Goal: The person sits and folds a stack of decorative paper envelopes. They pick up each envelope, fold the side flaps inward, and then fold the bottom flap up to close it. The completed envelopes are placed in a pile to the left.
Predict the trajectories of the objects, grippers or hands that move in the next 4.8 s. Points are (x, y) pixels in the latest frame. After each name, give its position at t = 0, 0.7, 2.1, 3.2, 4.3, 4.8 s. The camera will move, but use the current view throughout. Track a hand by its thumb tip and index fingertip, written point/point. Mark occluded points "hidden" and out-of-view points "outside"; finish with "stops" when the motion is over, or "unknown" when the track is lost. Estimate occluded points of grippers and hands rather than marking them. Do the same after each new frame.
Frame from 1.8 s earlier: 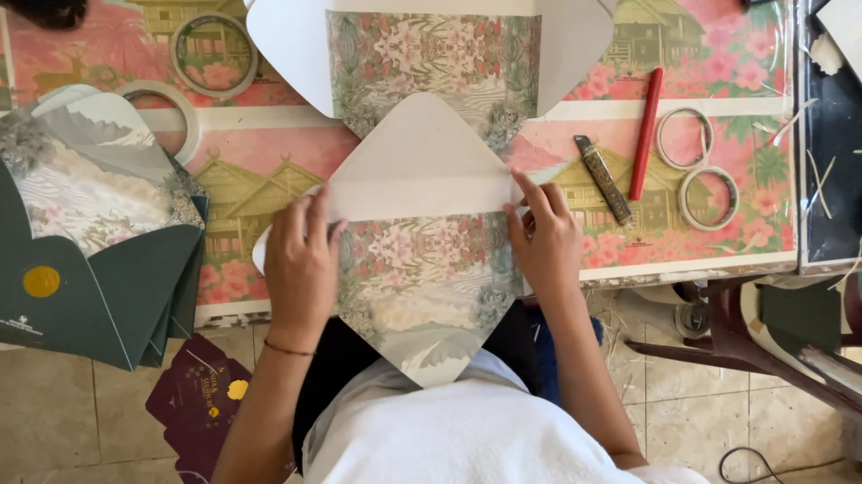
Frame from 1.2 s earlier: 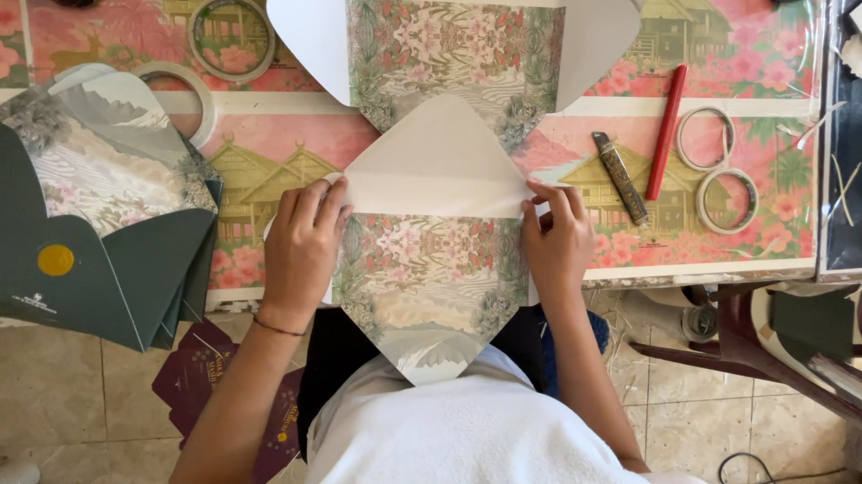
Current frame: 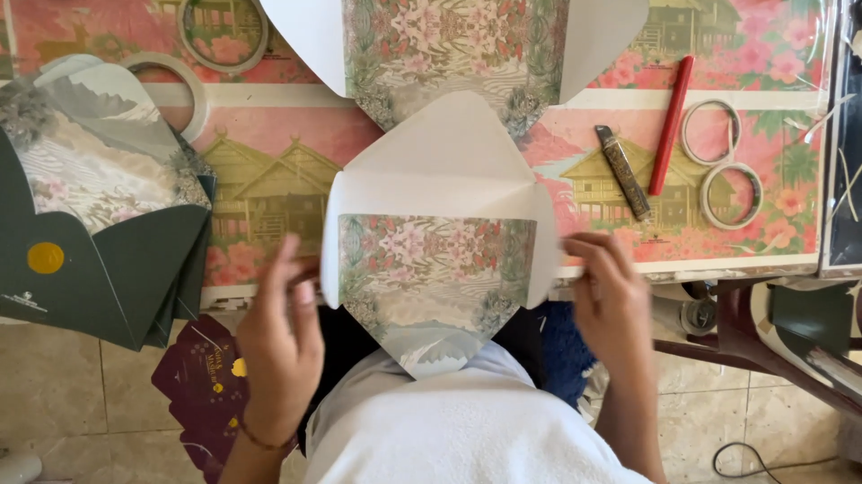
dark green envelope with floral lining: (436, 245) (430, 223) (429, 232) (431, 243) hidden (69, 203)
dark green envelope with floral lining: (454, 30) (454, 30) (454, 30) (454, 30) (450, 30) (428, 185)
left hand: (301, 285)/(289, 242) (361, 253)/(367, 209) (366, 211)/(350, 148) (407, 223)/(416, 175) unknown
right hand: (585, 270)/(561, 246) (497, 270)/(498, 206) (489, 216)/(492, 194) (436, 266)/(464, 201) (490, 186)/(470, 134) (471, 270)/(456, 258)

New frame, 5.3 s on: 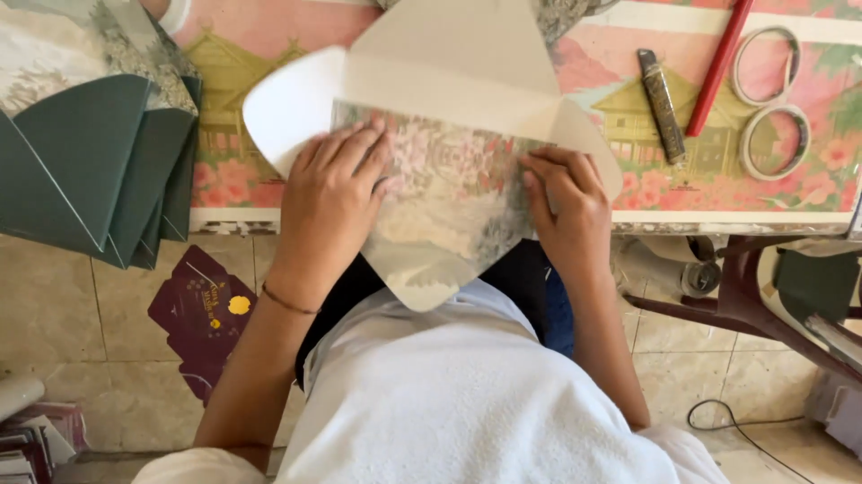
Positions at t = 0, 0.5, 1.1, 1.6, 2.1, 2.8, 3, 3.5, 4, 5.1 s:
dark green envelope with floral lining: (438, 151) (440, 160) (440, 164) (438, 171) (437, 158) (436, 150) (436, 149) (434, 152) (434, 154) outside
dark green envelope with floral lining: (566, 11) (566, 11) (566, 11) (566, 11) (566, 11) (566, 11) (566, 11) (566, 11) (566, 11) outside
left hand: (387, 175)/(391, 134) (338, 102)/(332, 64) (318, 122)/(312, 95) (349, 179)/(347, 137) (353, 170)/(361, 127) (362, 173)/(357, 124) (363, 153)/(335, 103) (363, 152)/(334, 90) (359, 154)/(405, 94) outside
right hand: (531, 169)/(526, 154) (560, 113)/(560, 86) (590, 165)/(574, 133) (531, 191)/(517, 148) (512, 184)/(511, 135) (503, 210)/(510, 134) (517, 160)/(516, 132) (514, 160)/(515, 102) (514, 156)/(485, 130) (506, 92)/(486, 54)

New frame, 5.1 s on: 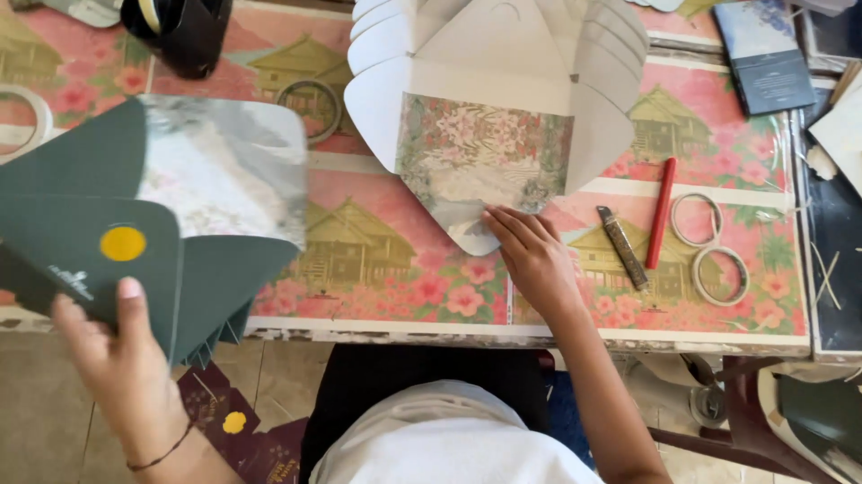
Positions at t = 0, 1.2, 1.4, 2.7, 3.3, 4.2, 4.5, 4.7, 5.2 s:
dark green envelope with floral lining: (148, 222) (174, 240) stops
dark green envelope with floral lining: (485, 134) (462, 302) (457, 301) (457, 307) (471, 301) (459, 289) (454, 284) stops
left hand: (126, 283)/(81, 278) (391, 259)/(380, 236) (392, 259)/(378, 238) (383, 260)/(383, 243) (337, 317)/(308, 275) (379, 319)/(398, 266) (382, 307)/(401, 259) (393, 273)/(393, 252) (394, 270)/(380, 234)
right hand: (499, 239)/(484, 215) (540, 278)/(540, 264) (543, 281)/(541, 262) (540, 289)/(538, 259) (606, 356)/(586, 326) (519, 344)/(515, 279) (511, 335)/(511, 272) (520, 291)/(519, 269) (515, 289)/(501, 242)

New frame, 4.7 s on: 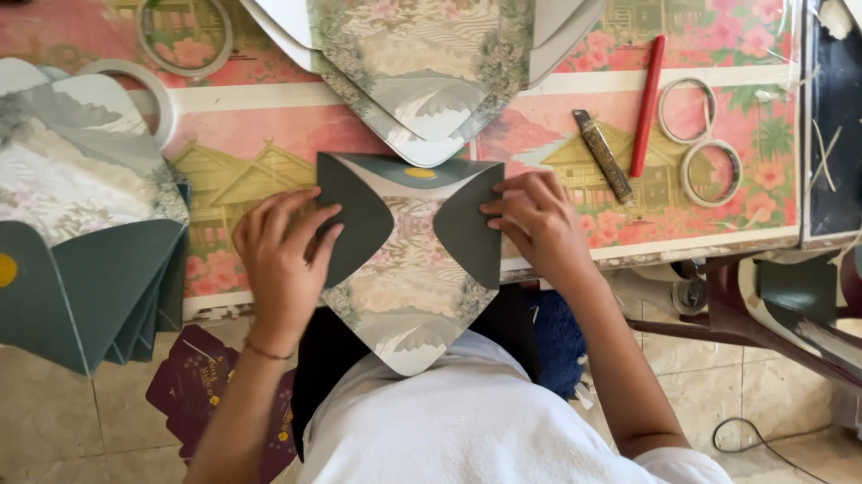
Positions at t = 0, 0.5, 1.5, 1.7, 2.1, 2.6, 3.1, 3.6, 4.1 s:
dark green envelope with floral lining: (411, 226) (412, 225) (393, 260) (362, 272) outside outside (30, 203) outside outside
dark green envelope with floral lining: (424, 24) (424, 24) (424, 24) outside (405, 106) (390, 228) (395, 217) (392, 260) (407, 272)
left hand: (341, 225)/(334, 201) (342, 221)/(314, 181) (378, 251)/(352, 184) (306, 254)/(275, 238) outside outside outside outside outside
right hand: (490, 224)/(486, 199) (483, 223)/(460, 171) (443, 204)/(433, 168) (426, 155)/(423, 96) (440, 235)/(424, 228) (417, 340)/(412, 336) (413, 334)/(412, 330) (426, 376)/(423, 358) (465, 259)/(463, 234)

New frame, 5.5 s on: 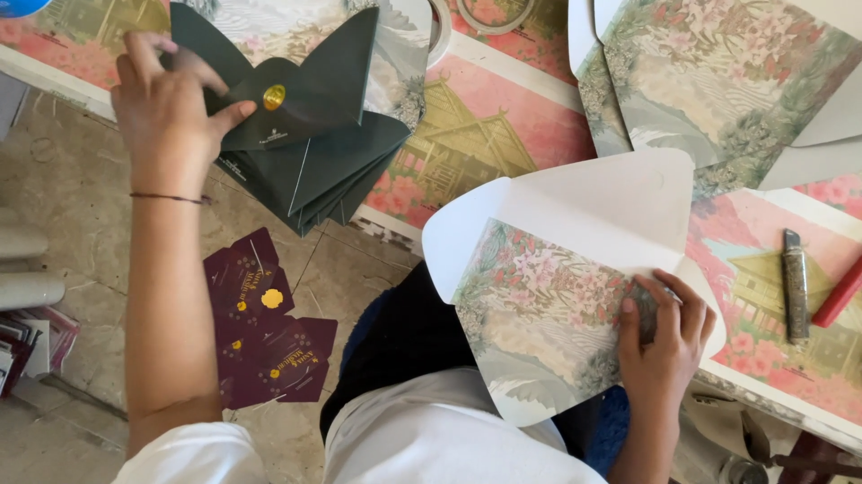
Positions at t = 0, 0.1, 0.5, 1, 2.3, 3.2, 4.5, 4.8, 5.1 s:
dark green envelope with floral lining: (276, 65) (275, 63) (246, 39) outside stops
dark green envelope with floral lining: (566, 282) (562, 280) (564, 281) (577, 291) (615, 258) (601, 260) (627, 248) (626, 244) (618, 238)
left hand: (256, 104)/(191, 84) (261, 100)/(134, 50) (230, 74)/(131, 23) (576, 300)/(615, 247) (603, 230)/(617, 211) (524, 179)/(541, 154) (529, 237)/(539, 195) (534, 227)/(548, 190) (514, 241)/(555, 183)
right hand: (633, 298)/(639, 279) (632, 298)/(639, 279) (633, 297)/(637, 275) (753, 224)/(748, 207) (743, 190)/(749, 176) (706, 246)/(708, 234) (676, 296)/(704, 249) (660, 295)/(692, 247) (647, 327)/(683, 246)

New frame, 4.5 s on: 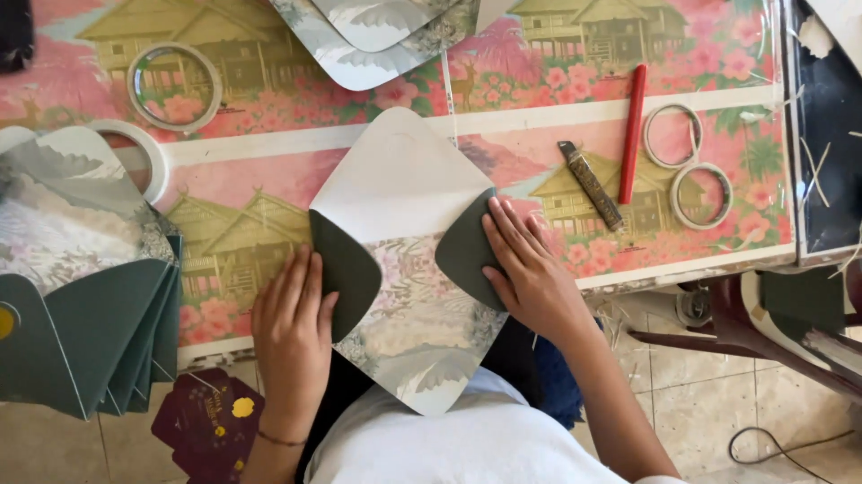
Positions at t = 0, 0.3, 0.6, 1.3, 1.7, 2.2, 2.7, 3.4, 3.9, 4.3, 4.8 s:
dark green envelope with floral lining: (408, 266) (412, 259) (407, 254) (411, 252) (406, 259) (408, 255) (398, 265) (274, 222) (156, 242) (19, 264) (19, 264)
dark green envelope with floral lining: (377, 7) (377, 7) (377, 7) (377, 7) (377, 7) (377, 7) (377, 7) outside outside outside (390, 304)
left hand: (336, 295)/(318, 258) (339, 280)/(327, 245) (332, 300)/(332, 234) (330, 271)/(334, 227) (329, 263)/(338, 172) (332, 266)/(369, 215) (374, 239)/(375, 190) (171, 315)/(143, 282) unknown
right hand: (485, 268)/(480, 220) (476, 272)/(474, 221) (484, 303)/(471, 220) (482, 246)/(479, 187) (466, 253)/(450, 203) (465, 251)/(426, 217) (372, 363)/(349, 299) (363, 103)/(360, 26) (409, 135)/(391, 84) (437, 73)/(426, 76) (438, 333)/(425, 310)

